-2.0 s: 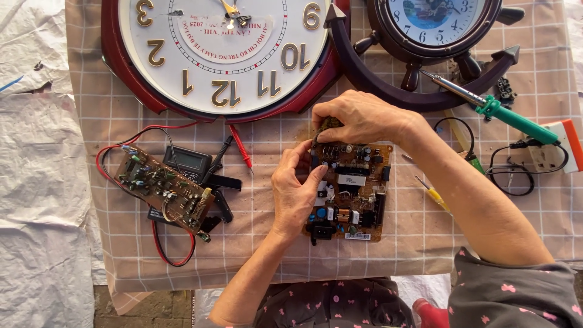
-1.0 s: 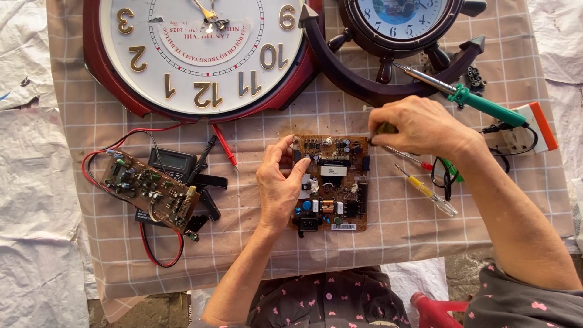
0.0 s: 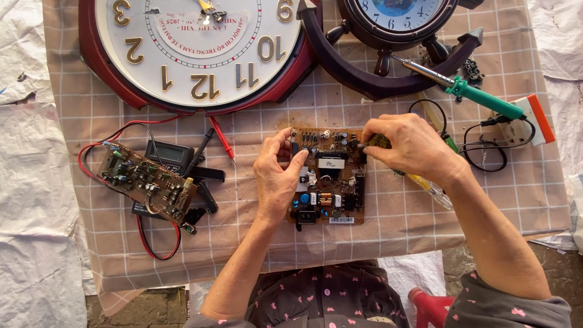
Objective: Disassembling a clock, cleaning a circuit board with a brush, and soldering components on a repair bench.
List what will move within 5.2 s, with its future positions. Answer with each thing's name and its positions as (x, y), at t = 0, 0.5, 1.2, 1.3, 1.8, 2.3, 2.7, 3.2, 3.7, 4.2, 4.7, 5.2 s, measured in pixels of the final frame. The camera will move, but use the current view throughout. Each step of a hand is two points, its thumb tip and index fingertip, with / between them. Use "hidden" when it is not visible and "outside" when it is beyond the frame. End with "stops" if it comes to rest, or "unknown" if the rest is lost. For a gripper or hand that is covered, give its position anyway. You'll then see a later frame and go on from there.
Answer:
small dark olive cleaning brush: (378, 142) (361, 150) (384, 146) (376, 154) (375, 160) (369, 188) (378, 190) (375, 187) (361, 162) (316, 132) (350, 131) (367, 131)
right hand: (363, 147)/(362, 141) (353, 152)/(350, 147) (371, 148)/(370, 141) (368, 157)/(366, 150) (367, 165)/(363, 156) (375, 198)/(360, 191) (381, 194)/(371, 182) (384, 190)/(371, 185) (366, 166)/(352, 165) (323, 136)/(306, 137) (361, 135)/(348, 130) (371, 137)/(355, 137)

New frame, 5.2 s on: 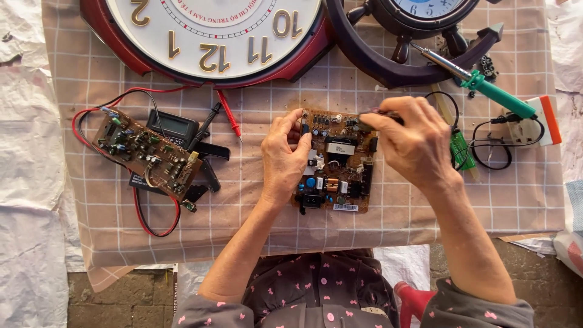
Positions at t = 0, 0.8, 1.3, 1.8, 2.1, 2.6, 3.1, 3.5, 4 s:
small dark olive cleaning brush: (383, 118) (354, 145) (343, 135) (348, 125) (322, 133) (324, 120) (309, 122) (314, 107) (338, 102)
left hand: (308, 135)/(301, 111) (307, 135)/(300, 111) (307, 135)/(301, 112) (308, 135)/(303, 111) (307, 136)/(303, 111) (289, 133)/(304, 111) (285, 131)/(304, 111) (304, 132)/(301, 109) (309, 134)/(302, 111)
right hand: (386, 124)/(369, 123) (362, 150)/(347, 151) (343, 138)/(340, 131) (346, 131)/(342, 118) (330, 139)/(324, 127) (333, 127)/(319, 128) (322, 120)/(308, 126) (329, 103)/(310, 104) (352, 105)/(338, 99)

